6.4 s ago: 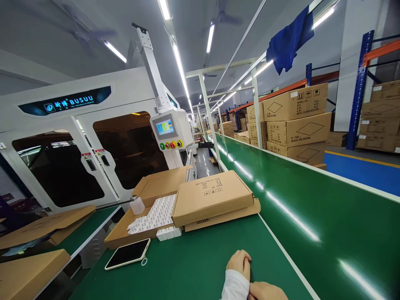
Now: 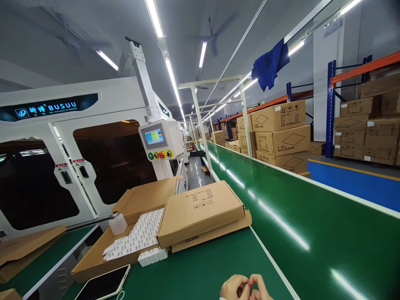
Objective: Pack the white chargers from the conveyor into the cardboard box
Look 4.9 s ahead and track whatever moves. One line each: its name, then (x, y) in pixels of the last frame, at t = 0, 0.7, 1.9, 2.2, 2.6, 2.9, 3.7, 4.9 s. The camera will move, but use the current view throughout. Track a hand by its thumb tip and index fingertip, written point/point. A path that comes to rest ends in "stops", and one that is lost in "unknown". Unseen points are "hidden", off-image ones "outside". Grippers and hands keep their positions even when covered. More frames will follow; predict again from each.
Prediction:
left hand: (245, 284)/(249, 287) (244, 285)/(250, 286) (246, 286)/(250, 288) (244, 285)/(250, 283) (244, 284)/(248, 282) (243, 281)/(246, 281) (240, 275)/(244, 277) (240, 278)/(243, 278)

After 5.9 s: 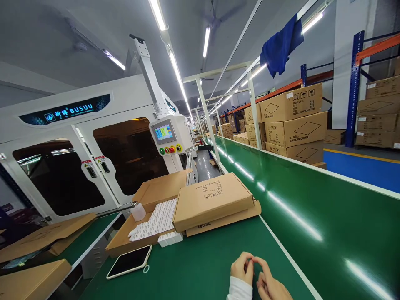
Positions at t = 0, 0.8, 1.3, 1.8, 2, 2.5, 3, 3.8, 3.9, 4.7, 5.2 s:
left hand: (250, 260)/(254, 262) (250, 258)/(254, 262) (250, 257)/(253, 259) (250, 256)/(254, 259) (251, 256)/(254, 260) (251, 261)/(254, 260) (254, 264)/(261, 267) (252, 266)/(258, 269) stops
right hand: (258, 282)/(255, 256) (258, 282)/(254, 256) (258, 281)/(253, 256) (258, 281)/(253, 256) (258, 281)/(253, 256) (259, 280)/(255, 260) (261, 278)/(258, 266) stops

